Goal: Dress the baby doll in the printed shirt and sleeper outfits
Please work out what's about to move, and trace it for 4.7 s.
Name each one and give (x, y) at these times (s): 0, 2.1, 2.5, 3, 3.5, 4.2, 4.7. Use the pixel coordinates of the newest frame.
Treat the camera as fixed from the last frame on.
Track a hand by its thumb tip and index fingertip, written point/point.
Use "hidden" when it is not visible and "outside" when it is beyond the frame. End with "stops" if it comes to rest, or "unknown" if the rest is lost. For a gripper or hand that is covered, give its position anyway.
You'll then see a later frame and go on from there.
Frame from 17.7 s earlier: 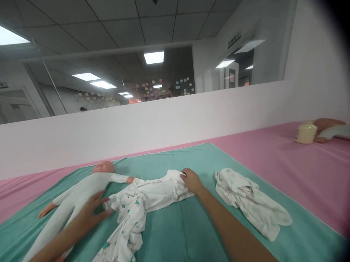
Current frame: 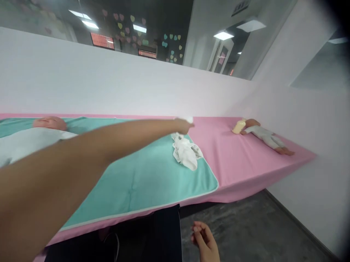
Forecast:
white printed baby shirt: (186, 148) (191, 154) (158, 157) (153, 109) (142, 152) (111, 169) (116, 167)
left hand: (192, 122)/(196, 117) (172, 83)/(169, 90) (145, 110)/(153, 109) (146, 136)/(150, 137) (88, 94)/(104, 99) (42, 136)/(55, 138) (92, 130)/(91, 128)

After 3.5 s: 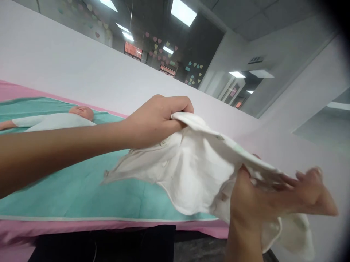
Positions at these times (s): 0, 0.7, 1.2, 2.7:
white printed baby shirt: (200, 167) (163, 174) (137, 168) hidden
left hand: (182, 120)/(187, 124) (131, 136)/(126, 137) (125, 130)/(123, 127) unknown
right hand: (242, 168)/(296, 162) (219, 194)/(218, 185) (171, 145)/(171, 148) (174, 160)/(171, 158)

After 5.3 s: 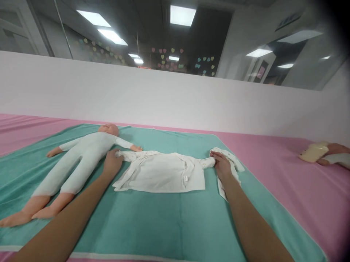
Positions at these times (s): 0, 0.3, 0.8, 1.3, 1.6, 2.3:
left hand: (122, 155)/(120, 149) (123, 156)/(121, 150) (125, 155)/(123, 151) (123, 154)/(120, 151) (120, 153)/(117, 150) (117, 149)/(116, 148)

